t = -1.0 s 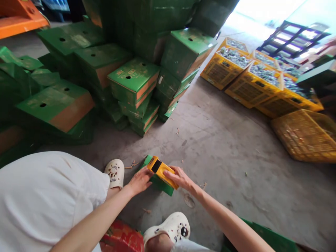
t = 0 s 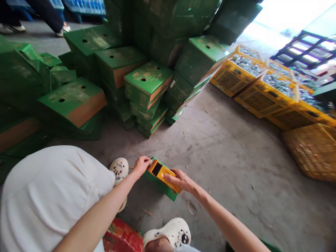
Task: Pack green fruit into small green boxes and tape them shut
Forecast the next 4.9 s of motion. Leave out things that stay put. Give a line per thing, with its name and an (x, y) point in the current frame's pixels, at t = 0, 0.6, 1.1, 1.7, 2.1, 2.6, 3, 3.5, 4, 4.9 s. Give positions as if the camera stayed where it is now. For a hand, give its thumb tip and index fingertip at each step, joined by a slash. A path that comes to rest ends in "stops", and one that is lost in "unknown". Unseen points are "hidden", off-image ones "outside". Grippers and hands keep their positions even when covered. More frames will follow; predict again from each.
yellow tape dispenser: (164, 174) (168, 180) (168, 179) (169, 181) (169, 181) (182, 193) (181, 193) (188, 201) (196, 208) (206, 217)
small closed green box: (162, 181) (162, 181) (162, 181) (162, 181) (169, 187) (168, 184) (168, 184) (169, 184) (167, 184) (164, 183)
left hand: (152, 161)/(151, 162) (140, 154)/(139, 155) (146, 161)/(146, 161) (147, 158)/(148, 157) (147, 181)/(156, 164) (148, 184)/(158, 165) (155, 190)/(165, 169) (159, 193)/(169, 173) (158, 193)/(170, 173) (169, 201)/(179, 181)
right hand: (164, 176)/(169, 180) (168, 179)/(174, 185) (168, 178)/(174, 185) (168, 180)/(175, 185) (166, 180)/(173, 185) (179, 192)/(187, 198) (176, 191)/(185, 197) (185, 201)/(192, 206) (189, 204)/(197, 210) (198, 215)/(206, 219)

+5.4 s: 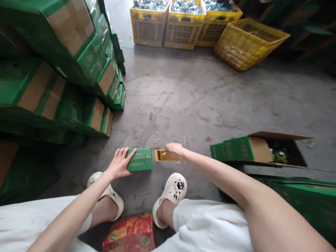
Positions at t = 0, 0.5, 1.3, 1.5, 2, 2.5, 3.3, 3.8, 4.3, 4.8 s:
yellow tape dispenser: (170, 157) (160, 157) (168, 160) (172, 159) (169, 160) (166, 160) (134, 161) (153, 162) (154, 164) (151, 164)
small closed green box: (136, 160) (140, 163) (138, 163) (138, 163) (138, 163) (139, 164) (126, 161) stops
left hand: (134, 172)/(138, 151) (137, 159)/(134, 156) (125, 159)/(125, 160) (120, 159)/(120, 160) (122, 157)/(123, 160) (127, 158)/(122, 155) (126, 168)/(112, 158) (123, 167)/(116, 156) (124, 167)/(115, 155) (134, 175)/(123, 156)

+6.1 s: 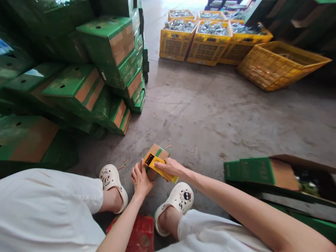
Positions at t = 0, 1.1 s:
small closed green box: (154, 161) (150, 154)
left hand: (150, 180)/(141, 159) (150, 171)/(139, 152)

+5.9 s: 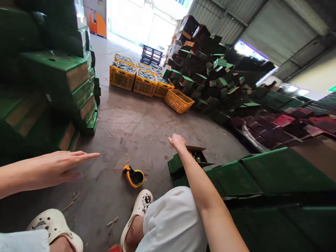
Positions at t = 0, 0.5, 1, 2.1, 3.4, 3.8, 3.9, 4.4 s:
open green box of fruit: (193, 157) (191, 155) (189, 153) (84, 181) (89, 187) (91, 185) (91, 184) (90, 189)
left hand: (80, 172)/(98, 156) (98, 176)/(113, 164) (95, 179)/(109, 166) unknown

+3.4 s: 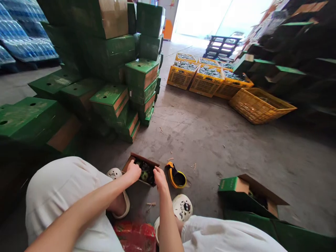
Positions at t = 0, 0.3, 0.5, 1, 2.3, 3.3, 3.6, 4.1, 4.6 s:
left hand: (136, 174)/(136, 176) (136, 173)/(135, 168) (138, 174)/(135, 166) (137, 170)/(136, 164) (140, 175)/(138, 171) (139, 175)/(137, 172) (139, 175)/(138, 172) (145, 172)/(143, 171) (146, 170)/(141, 170)
right hand: (153, 169)/(153, 165) (146, 174)/(147, 167) (142, 178)/(143, 172) (141, 179)/(143, 173) (148, 171)/(144, 172) (148, 172)/(145, 169) (149, 175)/(146, 169) (151, 173)/(146, 172) (150, 174)/(146, 169)

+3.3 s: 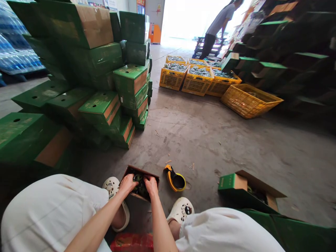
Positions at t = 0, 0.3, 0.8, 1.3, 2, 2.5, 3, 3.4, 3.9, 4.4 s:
left hand: (136, 182)/(135, 179) (136, 182)/(135, 179) (142, 179)/(140, 178) (142, 176)/(138, 177) (132, 180)/(136, 168) (133, 183)/(137, 173) (136, 182)/(139, 176) (134, 181)/(137, 179) (134, 183)/(135, 180) (134, 187)/(135, 181)
right hand: (145, 178)/(142, 175) (147, 180)/(143, 175) (149, 178)/(144, 178) (148, 179)/(144, 175) (144, 181)/(139, 182) (140, 187)/(140, 178) (138, 186)/(138, 175) (139, 188)/(140, 173) (135, 188)/(135, 183) (142, 191)/(144, 182)

